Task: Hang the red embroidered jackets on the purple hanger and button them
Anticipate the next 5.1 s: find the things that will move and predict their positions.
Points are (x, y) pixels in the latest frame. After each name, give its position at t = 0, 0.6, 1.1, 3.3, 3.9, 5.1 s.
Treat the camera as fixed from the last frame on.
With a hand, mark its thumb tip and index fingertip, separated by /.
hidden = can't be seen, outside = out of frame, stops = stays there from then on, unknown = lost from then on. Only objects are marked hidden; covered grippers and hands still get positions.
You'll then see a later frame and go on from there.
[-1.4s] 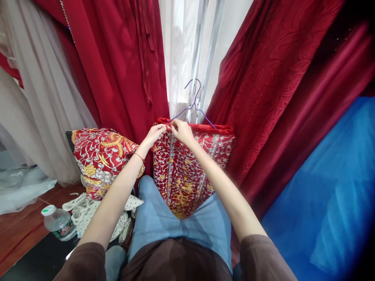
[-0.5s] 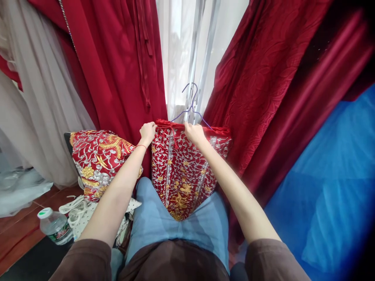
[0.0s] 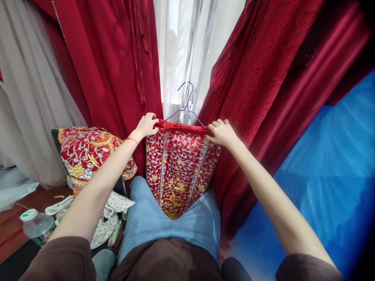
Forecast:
red and gold embroidered jacket: (91, 156) (91, 156) (91, 156) (166, 147) (131, 156) (129, 149)
left hand: (156, 126)/(158, 122) (149, 120)/(149, 124) (133, 146)/(130, 141) (141, 79)/(138, 88) (147, 115)/(139, 105) (126, 95)/(119, 91)
right hand: (207, 133)/(209, 129) (207, 127)/(209, 128) (198, 130)/(196, 129) (202, 94)/(208, 106) (153, 118)/(155, 123) (143, 121)/(141, 117)

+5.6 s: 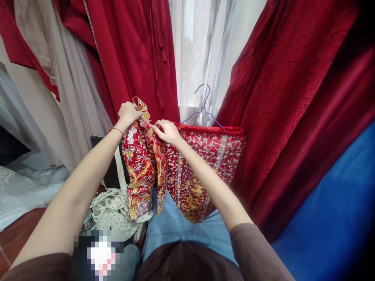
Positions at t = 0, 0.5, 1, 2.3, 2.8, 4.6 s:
red and gold embroidered jacket: (144, 160) (142, 155) (161, 131) (194, 122) (197, 120) (186, 123)
left hand: (149, 114)/(138, 111) (133, 114)/(127, 114) (167, 95)/(161, 95) (204, 113)/(195, 114) (181, 121)/(177, 115) (163, 120)/(158, 119)
right hand: (153, 127)/(154, 128) (173, 125)/(181, 136) (174, 132)/(176, 134) (205, 129)/(211, 131) (223, 113)/(220, 113) (216, 118)/(214, 120)

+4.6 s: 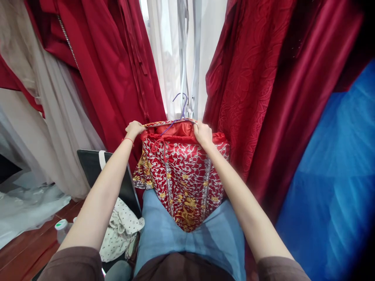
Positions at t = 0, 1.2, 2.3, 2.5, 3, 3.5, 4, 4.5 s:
red and gold embroidered jacket: (170, 130) (154, 142) (158, 160) (159, 162) (158, 167) (159, 153) (166, 162) (164, 156)
left hand: (148, 129)/(144, 129) (137, 135)/(135, 138) (151, 128)/(149, 126) (162, 127)/(163, 134) (173, 128)/(169, 126) (203, 135)/(199, 129) (200, 138)/(195, 141) (199, 137)/(196, 143)
right hand: (196, 124)/(196, 125) (197, 124)/(197, 124) (202, 123)/(200, 125) (211, 118)/(209, 119) (206, 130)/(212, 129) (213, 130)/(211, 129) (210, 141)/(208, 146) (218, 170)/(217, 170)

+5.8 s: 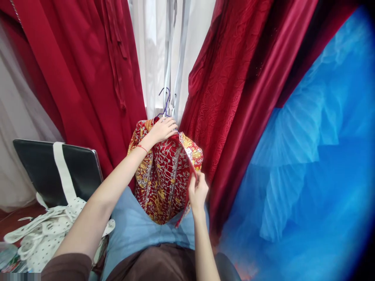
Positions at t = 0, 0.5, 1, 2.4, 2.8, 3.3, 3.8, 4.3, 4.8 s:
red and gold embroidered jacket: (158, 148) (152, 155) (160, 155) (161, 160) (163, 160) (156, 155) (157, 156) stops
red and silver embroidered skirt: (166, 178) (169, 176) (156, 191) stops
left hand: (176, 131)/(177, 130) (179, 126)/(175, 121) (183, 122)/(176, 115) (175, 129)/(175, 129) (150, 120)/(150, 125) (148, 108)/(149, 116) (145, 109)/(142, 114) (138, 127)/(135, 126) (134, 117)/(132, 119)
right hand: (194, 175)/(191, 173) (203, 161)/(201, 163) (200, 144)/(196, 145) (180, 140)/(181, 142) (187, 123)/(189, 124) (183, 114)/(181, 116) (153, 122)/(152, 115) (187, 140)/(193, 135) (197, 135)/(196, 135)

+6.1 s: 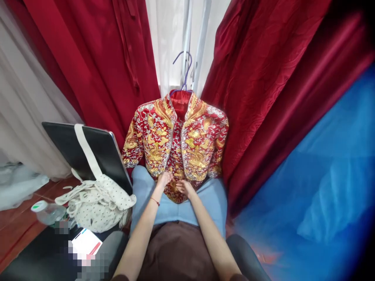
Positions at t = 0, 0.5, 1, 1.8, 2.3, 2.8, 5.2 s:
left hand: (167, 167)/(171, 170) (164, 174)/(162, 175) (170, 178)/(165, 181) (172, 178)/(173, 181) unknown
right hand: (181, 177)/(181, 179) (183, 176)/(184, 176) (180, 178)/(181, 179) (175, 182)/(175, 182) stops

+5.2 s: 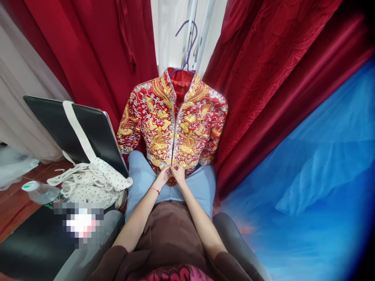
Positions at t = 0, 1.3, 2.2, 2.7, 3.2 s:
right hand: (171, 166)/(171, 169) (168, 166)/(168, 167) (171, 142)/(168, 146) (168, 137)/(166, 141) unknown

